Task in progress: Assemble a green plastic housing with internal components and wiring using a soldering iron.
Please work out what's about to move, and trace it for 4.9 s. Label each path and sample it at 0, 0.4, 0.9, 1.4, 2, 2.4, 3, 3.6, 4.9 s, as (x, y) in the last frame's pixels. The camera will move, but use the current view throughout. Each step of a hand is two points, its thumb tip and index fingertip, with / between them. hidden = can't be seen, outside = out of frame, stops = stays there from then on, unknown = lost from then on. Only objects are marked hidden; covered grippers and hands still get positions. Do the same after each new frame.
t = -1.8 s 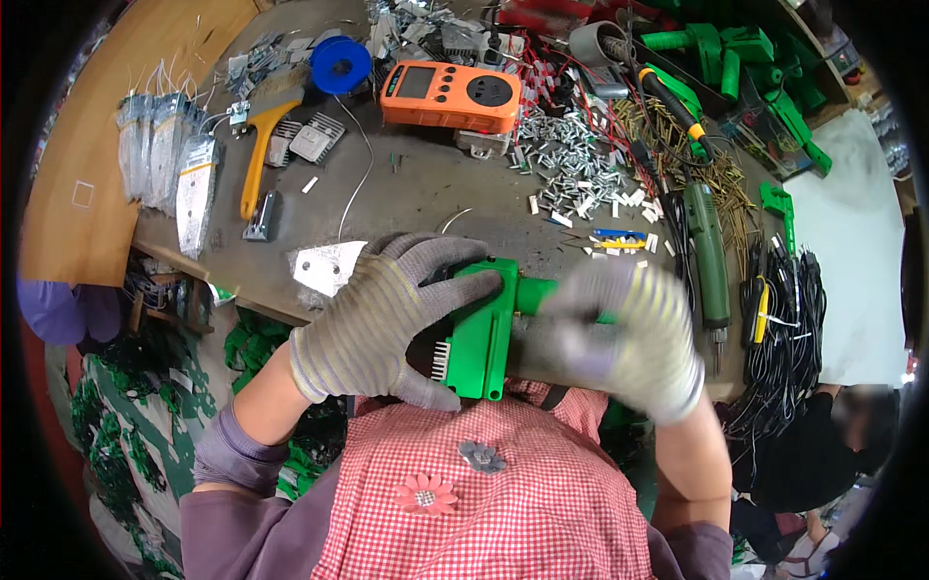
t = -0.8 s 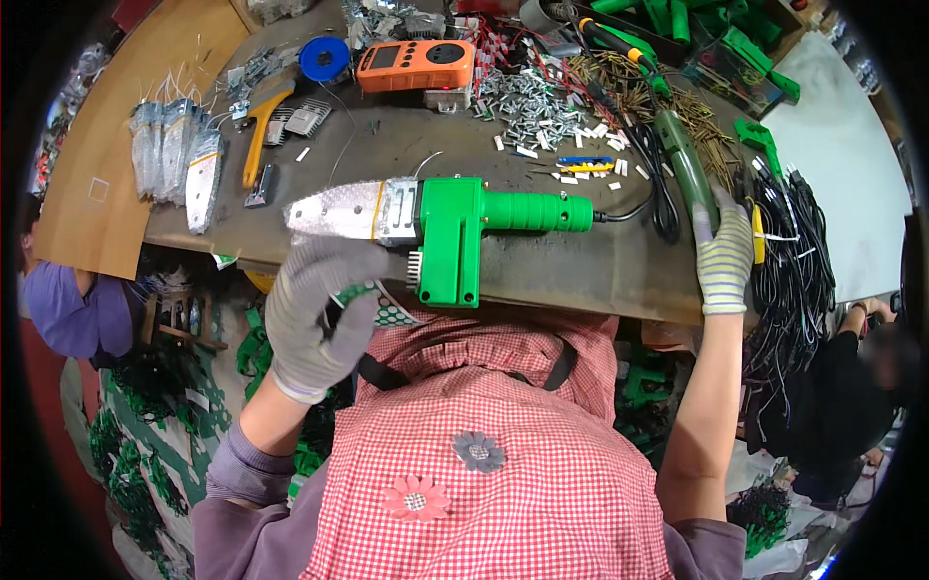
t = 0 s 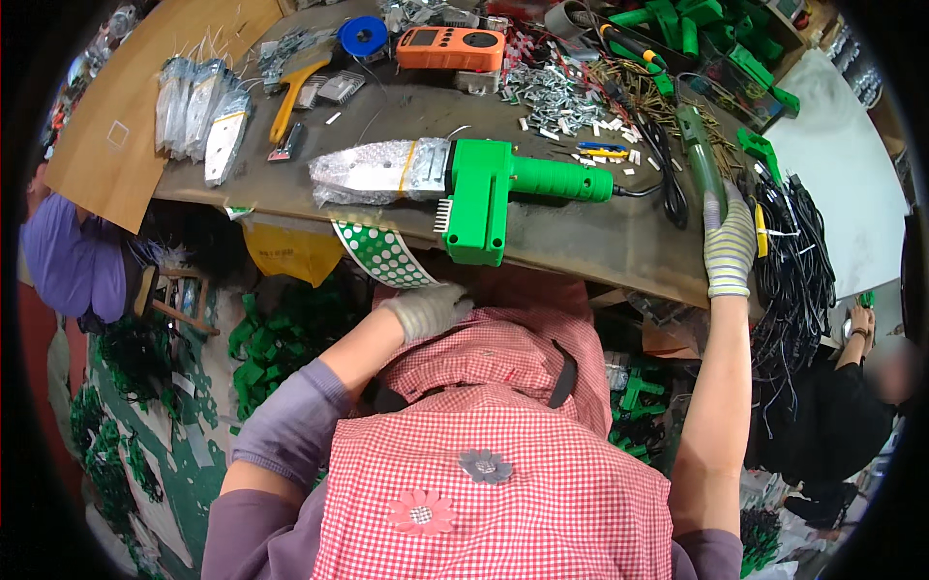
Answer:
assembled green pipe welder with black cord: (480, 186) (480, 186) (480, 186) (480, 186) (480, 186) (480, 186) (461, 165) (462, 158) (491, 143)
dark green electric screwdriver: (701, 162) (700, 163) (692, 173) (676, 171) (789, 176) (770, 154) (692, 77) (709, 100) (720, 129)
left hand: (474, 302)/(474, 296) (468, 274)/(469, 272) (489, 372)/(490, 371) (360, 331)/(363, 321) (561, 149)/(573, 119) (570, 228)/(579, 188) (567, 234)/(553, 204) (558, 237)/(563, 188) (595, 166)/(588, 165)
right hand: (709, 193)/(726, 182) (710, 193)/(727, 180) (692, 202)/(708, 199) (673, 206)/(704, 179) (781, 180)/(775, 152) (796, 142)/(741, 82) (759, 132)/(668, 24) (709, 94)/(667, 74) (675, 155)/(656, 60)

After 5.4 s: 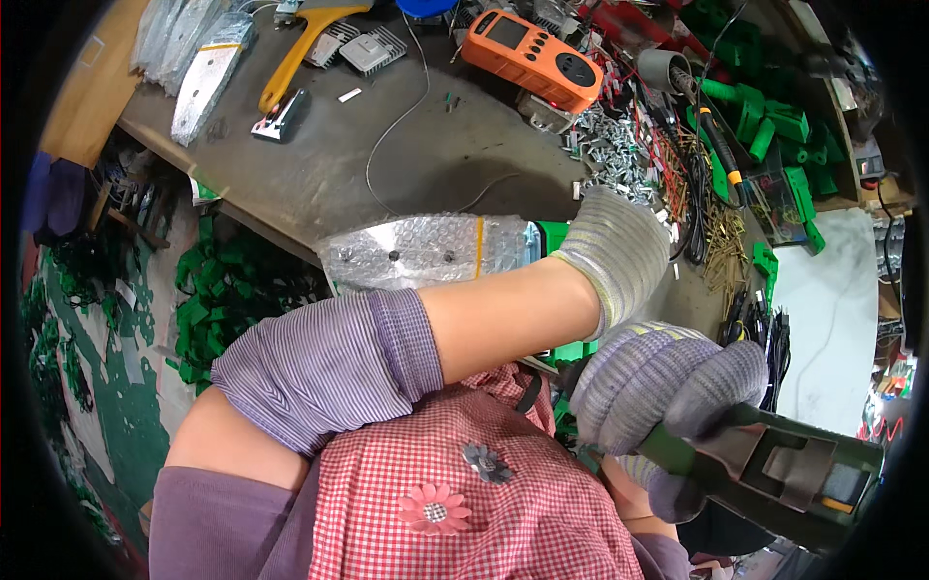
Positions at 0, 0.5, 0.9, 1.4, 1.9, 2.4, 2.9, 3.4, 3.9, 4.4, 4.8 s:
assembled green pipe welder with black cord: (549, 239) (571, 367) (565, 304) (561, 293) (567, 298) (568, 296) (569, 345) (516, 326) (531, 310) (543, 322) (565, 320)
dark green electric screwdriver: (733, 457) (798, 452) (791, 288) (770, 247) (765, 237) (769, 224) (706, 257) (636, 146) (775, 254) (697, 374) (688, 370)
left hand: (633, 261)/(627, 254) (612, 309)/(624, 268) (500, 343)/(559, 265) (501, 346)/(551, 264) (504, 358)/(560, 272) (505, 354)/(563, 268) (506, 339)/(510, 286) (432, 303)/(483, 246) (439, 296)/(474, 229) (448, 318)/(502, 246) (471, 333)/(511, 246)
right hand: (624, 510)/(670, 360) (715, 486)/(739, 346) (800, 350)/(772, 162) (730, 292)/(693, 161) (801, 334)/(751, 150) (782, 328)/(738, 186) (540, 271)/(553, 236) (598, 211)/(626, 121) (796, 274)/(762, 180) (749, 388)/(735, 358) (749, 383)/(739, 351)

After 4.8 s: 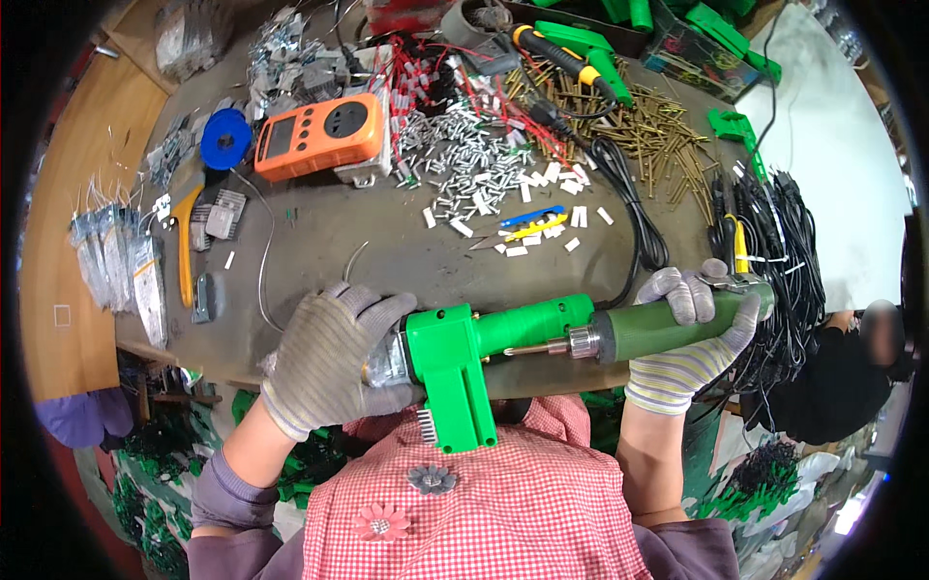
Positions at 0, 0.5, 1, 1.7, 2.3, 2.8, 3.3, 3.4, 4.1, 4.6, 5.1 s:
assembled green pipe welder with black cord: (449, 362) (468, 358) (469, 358) (467, 363) (469, 362) (476, 360) (482, 353) (478, 353) (379, 328) (371, 333) (230, 478)
dark green electric screwdriver: (671, 322) (624, 326) (607, 331) (624, 273) (592, 269) (586, 271) (593, 253) (591, 255) (694, 180) (654, 190) (654, 190)
left hand: (410, 392)/(404, 302) (425, 395)/(433, 301) (431, 400)/(433, 295) (421, 398)/(428, 298) (428, 404)/(431, 296) (433, 406)/(435, 298) (423, 375)/(443, 303) (421, 375)/(440, 309) (322, 372)/(363, 260) (338, 383)/(353, 270) (184, 490)/(254, 327)
right hand: (759, 297)/(723, 271) (752, 290)/(710, 279) (758, 297)/(711, 288) (773, 233)/(729, 206) (755, 228)/(705, 221) (756, 226)/(705, 219) (722, 189)/(684, 179) (721, 188)/(683, 178) (696, 208)/(725, 169) (627, 169)/(634, 160) (293, 307)/(299, 155)

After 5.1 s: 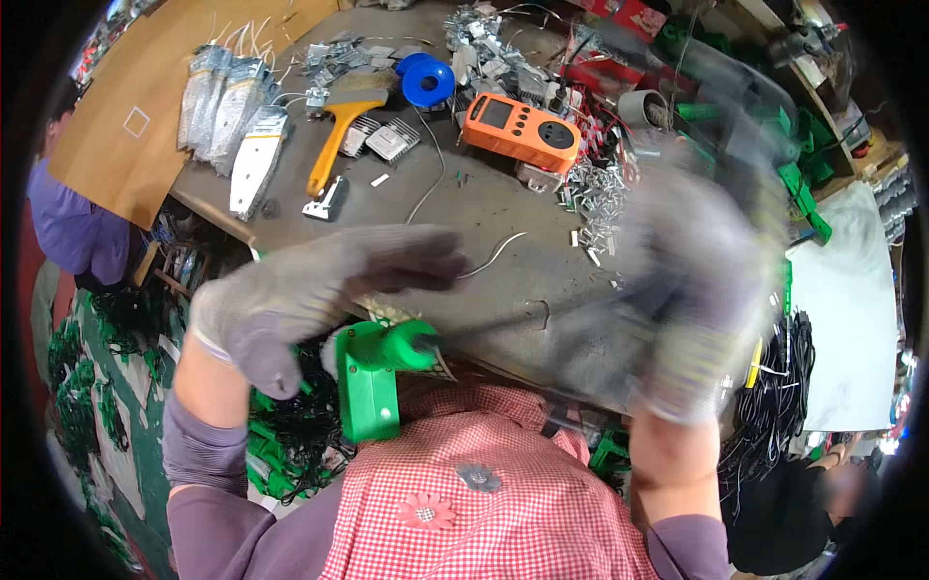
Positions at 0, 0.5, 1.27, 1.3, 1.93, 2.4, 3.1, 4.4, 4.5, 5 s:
assembled green pipe welder with black cord: (374, 365) (212, 355) hidden hidden hidden hidden hidden hidden hidden hidden
bubble-wrapped heating plate with wires: (257, 159) (257, 159) (257, 159) (257, 159) (298, 174) (488, 304) (508, 317) (538, 346) (560, 344) (531, 329)
small black spacer plate: hidden hidden hidden hidden (630, 170) (611, 306) (568, 325) (574, 355) (574, 358) hidden
left hand: (315, 355)/(442, 243) (83, 373)/(102, 382) (224, 402)/(210, 382) (219, 369)/(204, 345) (303, 209)/(281, 168) (468, 357)/(507, 270) (541, 344)/(560, 288) (528, 390)/(566, 318) (555, 391)/(592, 307) (551, 390)/(598, 317)
right hand: (657, 235)/(662, 168) (665, 159)/(657, 131) (644, 177)/(635, 143) (643, 178)/(638, 143) (621, 165)/(624, 153) (623, 304)/(630, 292) (547, 358)/(591, 301) (563, 393)/(578, 329) (563, 394)/(578, 332) (739, 188)/(740, 160)

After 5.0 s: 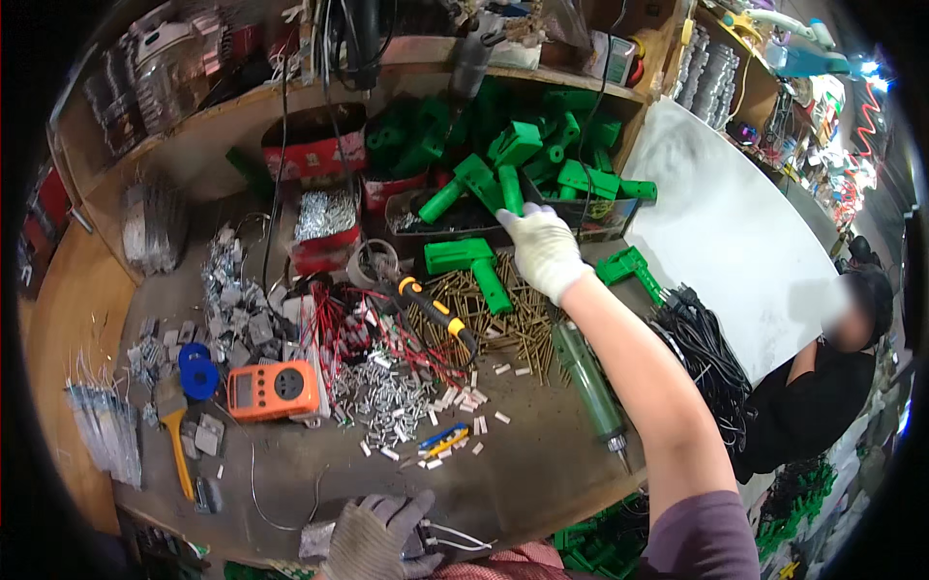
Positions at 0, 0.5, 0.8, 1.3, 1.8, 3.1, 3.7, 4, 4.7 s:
green plastic housing half: (512, 157) (523, 164) (501, 337) (349, 470) (321, 487) (363, 474) (385, 484) (391, 492) (389, 477)
green plastic housing cover half: (520, 142) (527, 151) (499, 367) (370, 501) (534, 395) (576, 307) stops
long brass screws: hidden hidden hidden hidden hidden (498, 379) (439, 446) (455, 468) (435, 471)
left hand: (436, 559)/(427, 495) (435, 562)/(427, 501) (380, 505)/(362, 467) (368, 520)/(365, 508) (325, 538)/(331, 476) (366, 513)/(340, 480) (387, 514)/(365, 470) (402, 522)/(384, 482) (413, 516)/(384, 471)
right hand: (523, 244)/(507, 215) (549, 201)/(545, 191) (603, 295)/(592, 233) (410, 558)/(413, 453) (526, 458)/(531, 374) (496, 383)/(499, 370) (430, 460)/(432, 441) (441, 467)/(446, 449) (415, 484)/(436, 472)

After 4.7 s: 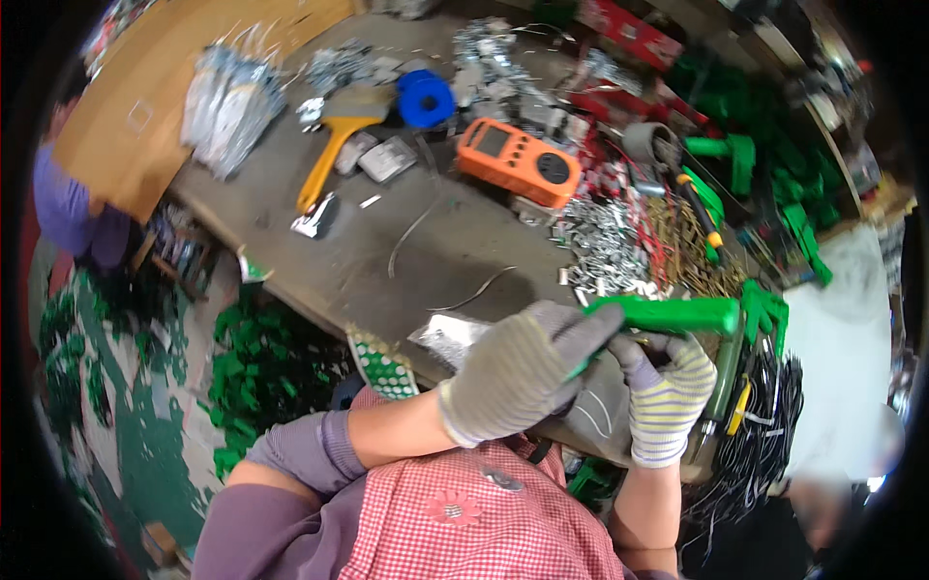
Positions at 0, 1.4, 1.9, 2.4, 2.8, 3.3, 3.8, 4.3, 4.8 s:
dark green electric screwdriver: (724, 370) (724, 370) (724, 370) (774, 388) (702, 405) (697, 403) (696, 397) (699, 396) (696, 429)
bubble-wrapped heating plate with wires: (462, 342) (528, 383) (508, 357) (513, 366) (510, 366) (505, 366) (506, 383) stops
green plastic housing half: (624, 316) (589, 369) (580, 368) (588, 371) (585, 368) (580, 366) (572, 369) (568, 367) (565, 365)
small black spacer plate: hidden (561, 387) hidden hidden hidden hidden (541, 386) (537, 386) (535, 381)
long brass screws: (639, 341) (598, 421) (586, 417) (595, 419) (594, 418) (592, 415) (583, 421) stops
left hand: (582, 370)/(611, 308) (537, 421)/(589, 323) (539, 416)/(607, 309) (545, 418)/(621, 315) (542, 421)/(619, 318) (544, 420)/(616, 315) (530, 423)/(531, 356) (530, 422)/(531, 357) (524, 416)/(533, 350)
right hand: (614, 340)/(632, 342) (608, 424)/(616, 391) (632, 398)/(658, 358) (778, 421)/(774, 366) (765, 406)/(750, 374) (762, 405)/(740, 377) (759, 399)/(739, 372) (760, 396)/(742, 371) (759, 430)/(743, 398)

